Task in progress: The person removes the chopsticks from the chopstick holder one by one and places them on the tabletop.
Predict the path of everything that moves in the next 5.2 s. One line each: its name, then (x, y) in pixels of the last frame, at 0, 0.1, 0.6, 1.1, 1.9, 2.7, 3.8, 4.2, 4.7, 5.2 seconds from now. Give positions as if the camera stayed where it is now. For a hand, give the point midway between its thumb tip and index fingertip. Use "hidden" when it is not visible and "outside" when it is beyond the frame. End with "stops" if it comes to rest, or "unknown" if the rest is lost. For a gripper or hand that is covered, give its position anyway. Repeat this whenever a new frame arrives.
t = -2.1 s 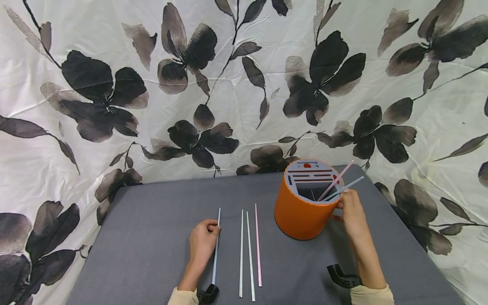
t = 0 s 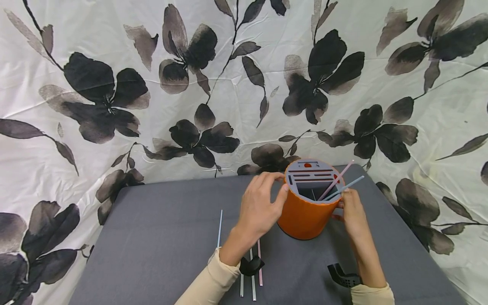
pink chopstick: (335, 182) (335, 182) (335, 182) (335, 182) (337, 179) (325, 164) (267, 136) (248, 162) (239, 195) (235, 220)
left hand: (292, 181) (297, 180) (322, 171) (337, 174) (343, 179) (334, 156) (273, 123) (253, 147) (243, 181) (241, 205)

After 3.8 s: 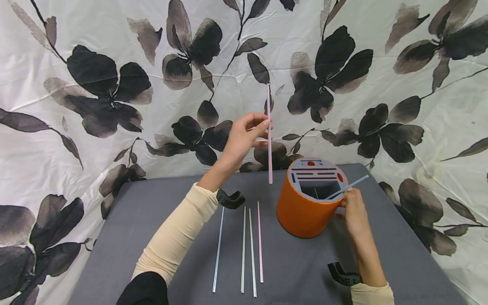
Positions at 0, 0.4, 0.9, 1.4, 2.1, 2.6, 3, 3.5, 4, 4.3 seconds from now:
pink chopstick: (270, 136) (250, 162) (239, 195) (235, 220) (235, 237) stops
left hand: (277, 122) (255, 147) (245, 180) (242, 205) (240, 220) (241, 222) (240, 221) (243, 210) (266, 193) (283, 187)

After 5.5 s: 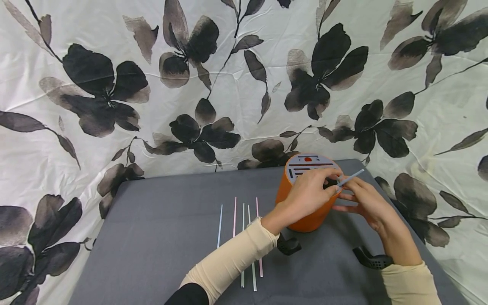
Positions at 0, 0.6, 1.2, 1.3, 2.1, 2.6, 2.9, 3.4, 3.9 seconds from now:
light blue chopstick: (341, 185) (341, 184) (340, 181) (338, 177) (315, 137) (274, 161) (252, 169) (220, 196) (207, 224)
left hand: (348, 182) (349, 186) (348, 182) (345, 177) (322, 124) (285, 133) (260, 151) (227, 177) (214, 205)

